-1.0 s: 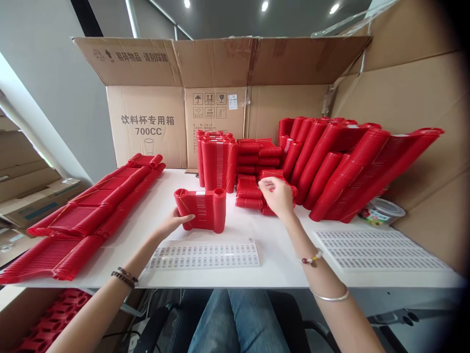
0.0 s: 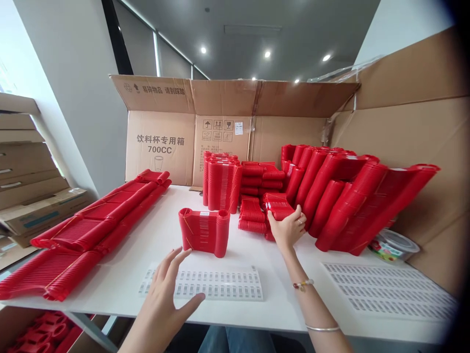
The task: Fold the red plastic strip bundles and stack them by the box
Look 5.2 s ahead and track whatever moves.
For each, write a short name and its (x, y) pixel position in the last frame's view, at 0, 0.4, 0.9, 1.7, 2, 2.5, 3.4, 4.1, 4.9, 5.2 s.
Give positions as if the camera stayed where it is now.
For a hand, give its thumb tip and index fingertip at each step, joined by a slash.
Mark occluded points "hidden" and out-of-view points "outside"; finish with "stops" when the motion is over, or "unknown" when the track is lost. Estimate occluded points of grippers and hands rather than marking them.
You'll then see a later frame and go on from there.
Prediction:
banded red plastic strip bundle: (281, 209) (283, 209) (292, 201) (260, 282) (256, 296) (277, 307) (215, 241) (217, 291) (220, 302) (206, 213)
left hand: (194, 284)/(190, 250) (195, 284)/(193, 258) (201, 287)/(202, 267) (218, 308)/(230, 215) (212, 319)/(228, 224) (230, 341)/(238, 242) (181, 277)/(164, 191) (173, 340)/(141, 229) (170, 352)/(144, 241) (183, 207)/(189, 191)
right hand: (269, 210)/(298, 205) (270, 210)/(296, 204) (283, 208)/(308, 207) (270, 331)/(314, 284) (270, 350)/(314, 295) outside/(356, 297) (242, 285)/(302, 188) (248, 325)/(389, 240) outside/(347, 255) (230, 210)/(239, 173)

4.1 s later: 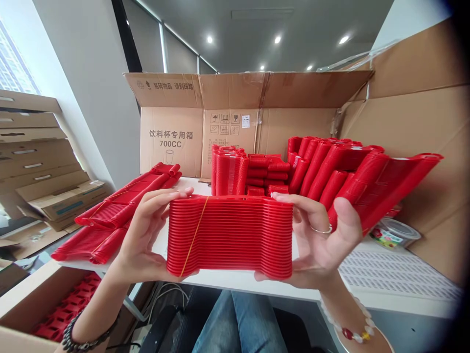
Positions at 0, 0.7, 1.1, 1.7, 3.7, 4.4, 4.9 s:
banded red plastic strip bundle: (230, 235) (231, 244) (219, 191) (213, 184) stops
left hand: (198, 276)/(178, 196) (196, 283)/(180, 204) (200, 189)/(203, 178) (201, 170)/(203, 182) (199, 171)/(197, 178) (197, 193)/(203, 192) (196, 201)/(205, 204)
right hand: (251, 271)/(348, 199) (254, 289)/(316, 207) (239, 190)/(246, 162) unknown

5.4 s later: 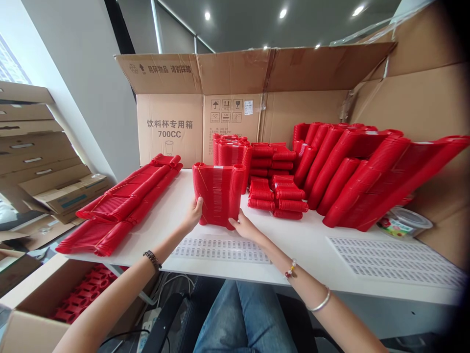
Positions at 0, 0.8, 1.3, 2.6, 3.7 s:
left hand: (201, 194)/(209, 196) (203, 194)/(210, 200) (207, 194)/(207, 202) (202, 188)/(206, 184) (201, 212)/(197, 207)
right hand: (229, 217)/(225, 207) (227, 211)/(228, 200) (227, 207)/(229, 200) (236, 191)/(233, 182) (223, 212)/(222, 202)

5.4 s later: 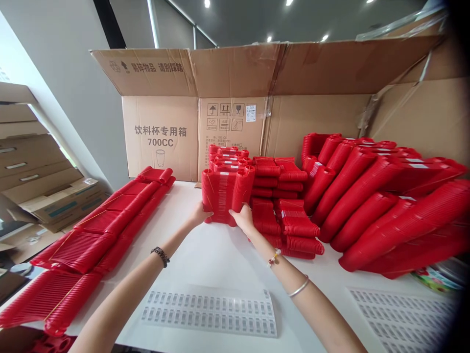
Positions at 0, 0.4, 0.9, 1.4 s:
right hand: (230, 209)/(232, 202) (231, 208)/(239, 201) (234, 208)/(242, 202) (234, 206)/(244, 202)

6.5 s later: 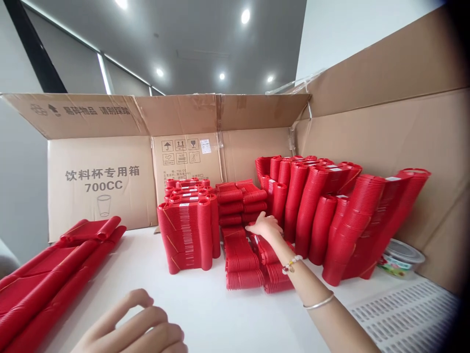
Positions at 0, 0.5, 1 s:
banded red plastic strip bundle: (262, 236) (264, 234) (249, 243)
right hand: (246, 226)/(264, 211) (250, 221)/(267, 207) (251, 212)/(271, 179)

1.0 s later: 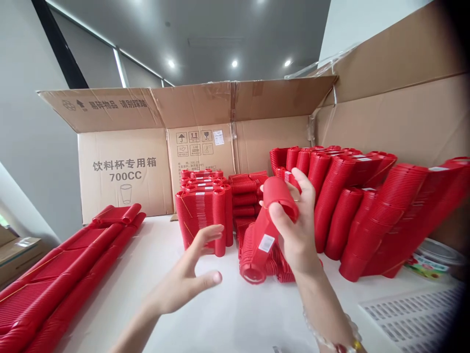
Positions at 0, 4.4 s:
banded red plastic strip bundle: (267, 230) (205, 239)
left hand: (220, 272)/(223, 229) (162, 274)/(149, 242)
right hand: (271, 199)/(291, 168) (238, 237)/(253, 202)

